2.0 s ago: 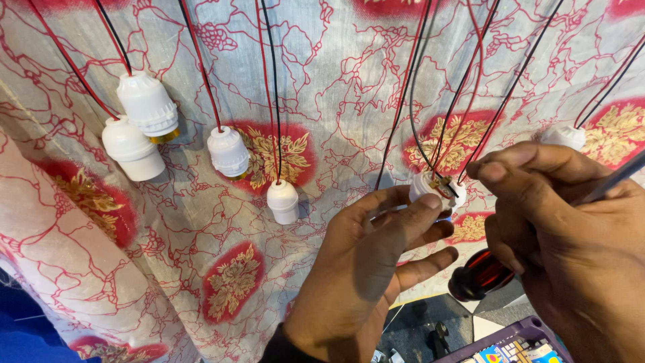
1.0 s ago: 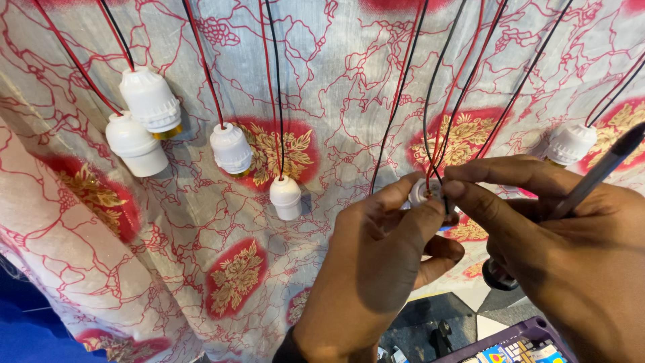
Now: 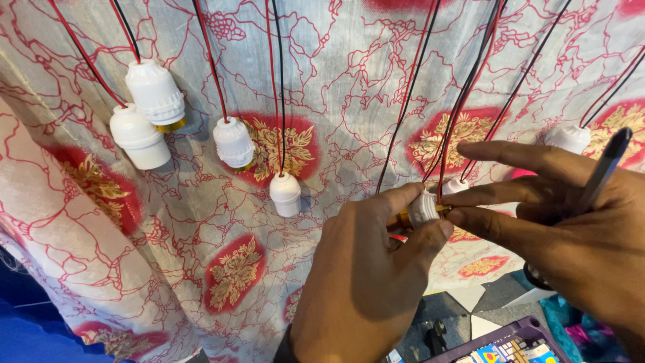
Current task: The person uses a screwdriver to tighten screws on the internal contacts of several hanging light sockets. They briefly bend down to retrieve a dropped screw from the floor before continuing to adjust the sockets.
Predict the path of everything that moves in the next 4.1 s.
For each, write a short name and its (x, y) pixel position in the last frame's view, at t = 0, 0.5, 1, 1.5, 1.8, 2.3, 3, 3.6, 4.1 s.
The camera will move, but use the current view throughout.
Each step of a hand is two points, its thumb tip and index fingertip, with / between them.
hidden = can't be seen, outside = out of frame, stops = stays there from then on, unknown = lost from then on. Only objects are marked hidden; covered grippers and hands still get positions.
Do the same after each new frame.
white light socket with brass contacts: (422, 209) (426, 204) (422, 199) (426, 200) (431, 200) (432, 195) (427, 193) (421, 198) (419, 197)
screwdriver with red and black handle: (579, 210) (565, 211) (577, 201) (557, 213) (542, 218) (548, 212) (542, 215) (556, 224) (545, 230)
left hand: (447, 223)/(425, 201) (433, 227)/(418, 187) (445, 225)/(407, 186) (434, 220)/(416, 179) (433, 216)/(419, 173) (434, 217)/(419, 169) (430, 216)/(416, 169) (433, 216)/(411, 173) (437, 218)/(411, 173)
right hand: (472, 211)/(473, 151) (465, 211)/(471, 154) (470, 201)/(469, 182) (462, 208)/(464, 192) (462, 208)/(462, 192) (465, 200)/(466, 190) (460, 205)/(463, 192) (463, 214)/(458, 199) (462, 216)/(451, 192)

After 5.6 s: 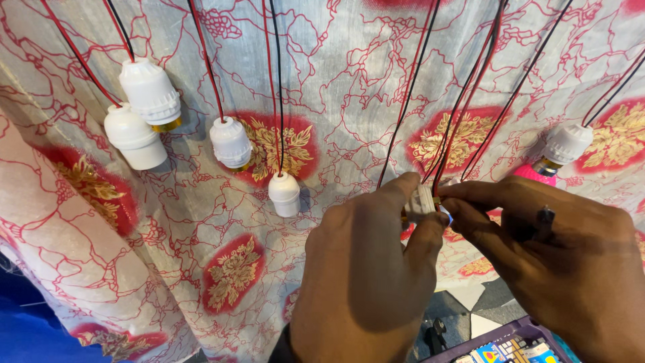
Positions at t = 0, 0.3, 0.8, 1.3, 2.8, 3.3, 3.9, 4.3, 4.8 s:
white light socket with brass contacts: (422, 200) (423, 201) (425, 200) (426, 195) (408, 185) (410, 187) (404, 192) stops
screwdriver with red and black handle: (542, 230) (530, 233) (525, 227) (530, 225) (527, 206) (536, 225) (524, 230) (520, 239) (517, 247)
left hand: (434, 217)/(406, 175) (432, 224)/(409, 180) (430, 224)/(409, 177) (430, 217)/(412, 175) (437, 196)/(402, 165) (432, 208)/(402, 174) (433, 221)/(400, 170) (418, 215)/(400, 166) (419, 222)/(415, 171)
right hand: (461, 212)/(457, 190) (457, 211)/(458, 191) (454, 218)/(459, 193) (460, 212)/(455, 192) (525, 209)/(503, 196) (512, 229)/(494, 202) (510, 239)/(481, 208) (494, 242)/(469, 208) (485, 241)/(466, 216)

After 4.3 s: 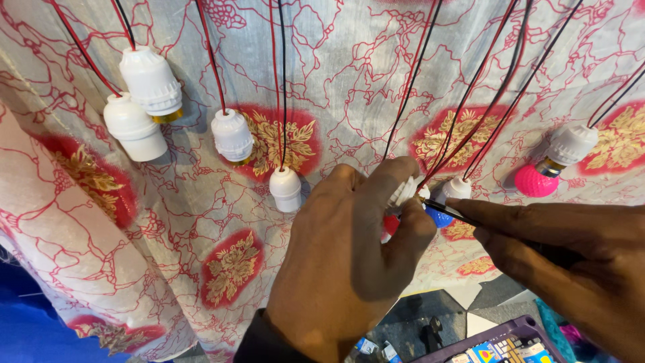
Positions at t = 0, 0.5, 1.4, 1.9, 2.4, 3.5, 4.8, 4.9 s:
white light socket with brass contacts: (404, 194) (409, 196) (411, 191) (424, 201) (414, 201) (417, 198) (429, 204) (426, 204)
screwdriver with red and black handle: (524, 242) (521, 250) (519, 247) (497, 269) (513, 260) (511, 261) (559, 252) (563, 247)
left hand: (422, 216)/(405, 164) (422, 223)/(420, 170) (420, 220)/(420, 159) (429, 239)/(437, 169) (424, 226)/(424, 166) (429, 229)/(423, 168) (456, 235)/(414, 176) (457, 221)/(425, 188)
right hand: (497, 245)/(472, 209) (488, 243)/(469, 217) (477, 239)/(472, 209) (475, 237)/(473, 261) (464, 243)/(466, 215) (478, 234)/(466, 238) (489, 209)/(478, 205) (511, 197)/(495, 193)

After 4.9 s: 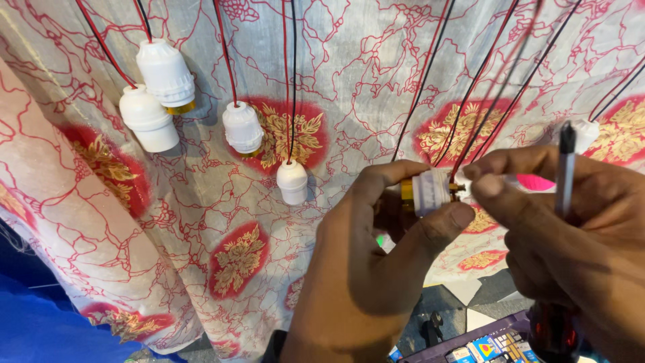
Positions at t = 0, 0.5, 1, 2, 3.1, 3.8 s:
white light socket with brass contacts: (430, 193) (415, 195) (463, 189) (465, 190) (463, 195) (478, 202)
screwdriver with red and black handle: (559, 237) (554, 265) (568, 236) (587, 275) (577, 296) (575, 304)
left hand: (460, 208)/(429, 179) (370, 184)/(441, 195) (441, 174)/(472, 187) (501, 209)/(472, 166) (491, 185)/(485, 197) (458, 164)/(497, 175)
right hand: (511, 189)/(495, 187) (545, 210)/(511, 201) (565, 191)/(545, 186) (534, 201)/(530, 186) (523, 203)/(520, 194) (554, 201)/(548, 200)

